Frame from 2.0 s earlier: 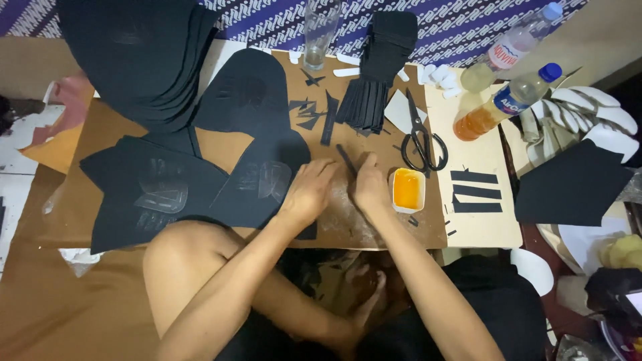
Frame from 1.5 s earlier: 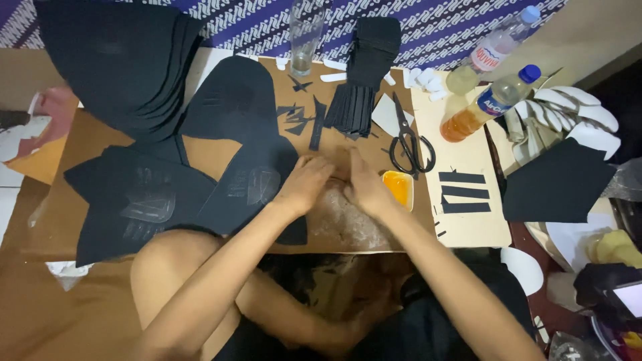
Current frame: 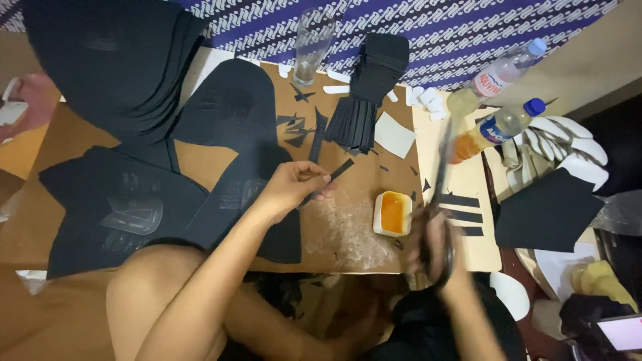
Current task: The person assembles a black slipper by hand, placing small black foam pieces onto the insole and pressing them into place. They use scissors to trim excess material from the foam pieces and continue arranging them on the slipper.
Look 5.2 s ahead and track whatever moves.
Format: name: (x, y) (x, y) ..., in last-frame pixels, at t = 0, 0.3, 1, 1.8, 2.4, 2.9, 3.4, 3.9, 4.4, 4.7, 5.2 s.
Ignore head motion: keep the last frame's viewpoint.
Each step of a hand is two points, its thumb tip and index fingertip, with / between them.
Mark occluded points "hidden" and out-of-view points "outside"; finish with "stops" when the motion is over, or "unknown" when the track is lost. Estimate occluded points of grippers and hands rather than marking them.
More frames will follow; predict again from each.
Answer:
black-handled scissors: (437, 209) (350, 256) (350, 253) (350, 254) (348, 255) (392, 199) (417, 155) (411, 160) stops
long black foam strip: (326, 182) (325, 175) (328, 189) (330, 192) (317, 210) hidden hidden hidden hidden (341, 228) (341, 228)
small black foam piece: hidden hidden hidden hidden (330, 184) (330, 184) (330, 184) (330, 184) (330, 184) (332, 193) (349, 199)
left hand: (328, 179)/(331, 177) (327, 175)/(331, 173) (334, 183)/(336, 188) (335, 186)/(335, 193) (334, 193)/(334, 199) (314, 180)/(315, 176) (346, 213)/(347, 211) (341, 206)/(346, 204) (353, 231)/(365, 216) (336, 219)/(338, 217) (254, 184)/(230, 160)
right hand: (435, 201)/(412, 219) (342, 269)/(344, 273) (343, 266)/(346, 270) (352, 252)/(352, 266) (342, 267)/(339, 273) (386, 221)/(403, 215) (412, 177)/(427, 168) (406, 180)/(428, 170) (336, 183)/(335, 172) (330, 183)/(340, 160) (338, 206)/(336, 197)

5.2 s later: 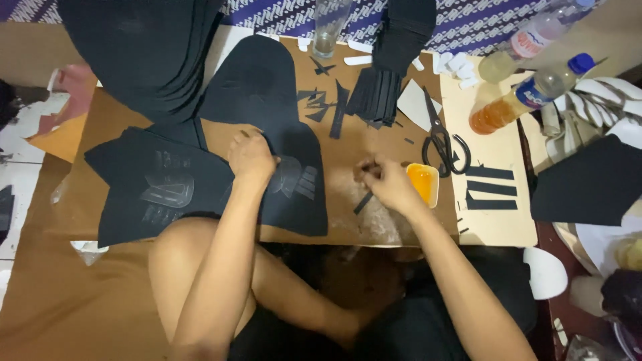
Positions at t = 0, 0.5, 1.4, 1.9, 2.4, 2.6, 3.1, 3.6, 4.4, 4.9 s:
black slipper insole with foam pieces: (283, 178) (276, 148) (238, 137) (237, 140) (260, 145) (257, 147) (285, 159) (306, 186) (324, 200) (327, 200)
long black foam strip: (362, 203) (363, 207) (367, 202) (368, 208) (368, 203) (366, 205) (372, 153) (374, 146) stops
small black foam piece: (372, 170) hidden hidden hidden hidden hidden hidden (390, 138) (395, 169) (365, 205)
left hand: (278, 160)/(254, 137) (257, 122)/(242, 121) (207, 152)/(211, 142) (207, 158)/(213, 146) (231, 160)/(236, 149) (228, 162)/(234, 151) (255, 169)/(262, 158) (297, 213)/(295, 205) (365, 246)/(371, 244) (313, 188)/(285, 170)
right hand: (361, 177)/(359, 169) (374, 212)/(362, 190) (371, 208)/(361, 186) (381, 206)/(367, 189) (379, 200)/(363, 179) (380, 198)/(361, 178) (381, 158)/(379, 141) (377, 141)/(382, 128) (406, 172)/(401, 165) (377, 206)/(376, 201)

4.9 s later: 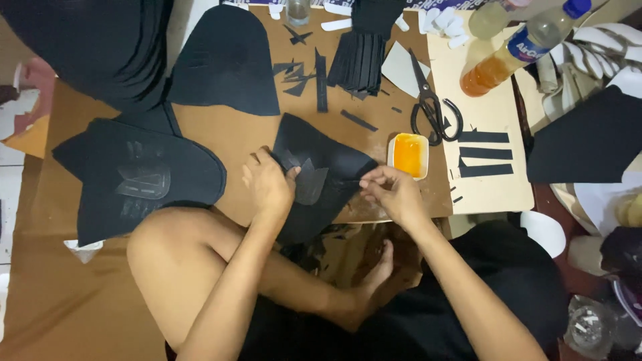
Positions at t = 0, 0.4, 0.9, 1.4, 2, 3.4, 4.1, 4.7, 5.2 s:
small black foam piece: (351, 183) (346, 182) (329, 184) (335, 170) (331, 178) stops
left hand: (297, 169)/(266, 153) (273, 177)/(263, 184) (309, 205)/(314, 190) (310, 211)/(312, 191) (309, 210)/(311, 191) (309, 212)/(319, 187) (326, 210)/(320, 182) (331, 211)/(318, 181) (336, 215)/(321, 182)
right hand: (363, 184)/(362, 178) (359, 183)/(359, 177) (339, 186)/(346, 176) (346, 170)/(365, 148) (341, 177)/(360, 166) (336, 180)/(352, 171) stops

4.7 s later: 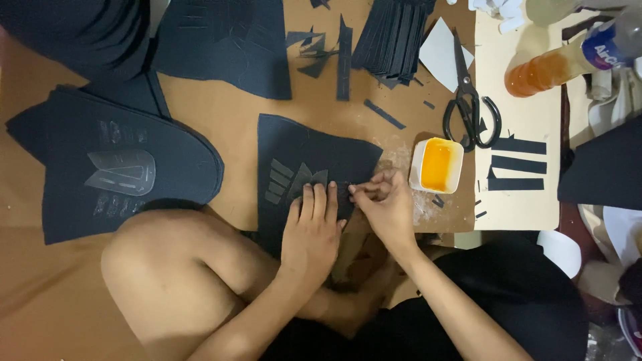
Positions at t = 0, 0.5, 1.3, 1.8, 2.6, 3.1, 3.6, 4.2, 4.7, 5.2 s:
black-handled scissors: (466, 94) (466, 94) (466, 94) (466, 94) (466, 94) (466, 94) (466, 94) (464, 95) (542, 80) (385, 250)
long black foam strip: (384, 113) (384, 113) (384, 113) (384, 113) (384, 113) (384, 113) (372, 161) (356, 154) (345, 145) (354, 153)
left hand: (343, 222)/(332, 187) (348, 227)/(335, 188) (345, 224)/(337, 186) (314, 213)/(324, 193) (327, 214)/(331, 188) (316, 198)/(316, 169) (366, 165)/(360, 155) (345, 165)/(358, 155) (338, 153)/(344, 148) (350, 154)/(353, 160)
right hand: (353, 188)/(372, 181) (352, 188)/(371, 182) (351, 209)/(353, 204) (358, 216)/(351, 207) (361, 212)/(353, 197) (399, 122)/(402, 97) (382, 171)/(382, 136) (453, 130)/(485, 100) (514, 90)/(535, 90) (376, 262)/(385, 277)

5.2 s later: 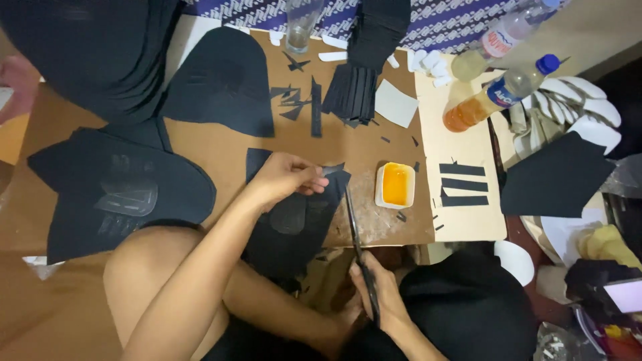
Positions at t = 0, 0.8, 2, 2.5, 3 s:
black-handled scissors: (359, 256) (352, 251) (355, 251) (353, 250) (394, 183)
long black foam strip: (326, 171) (337, 184) (340, 182) (331, 187) (303, 161)
left hand: (322, 169)/(325, 175) (337, 182)/(336, 188) (339, 181)/(339, 187) (336, 183)/(336, 190) (312, 161)/(304, 160)
right hand: (351, 264)/(360, 279) (343, 259)/(355, 274) (345, 256)/(359, 274) (343, 258)/(345, 266) (398, 212)/(410, 193)

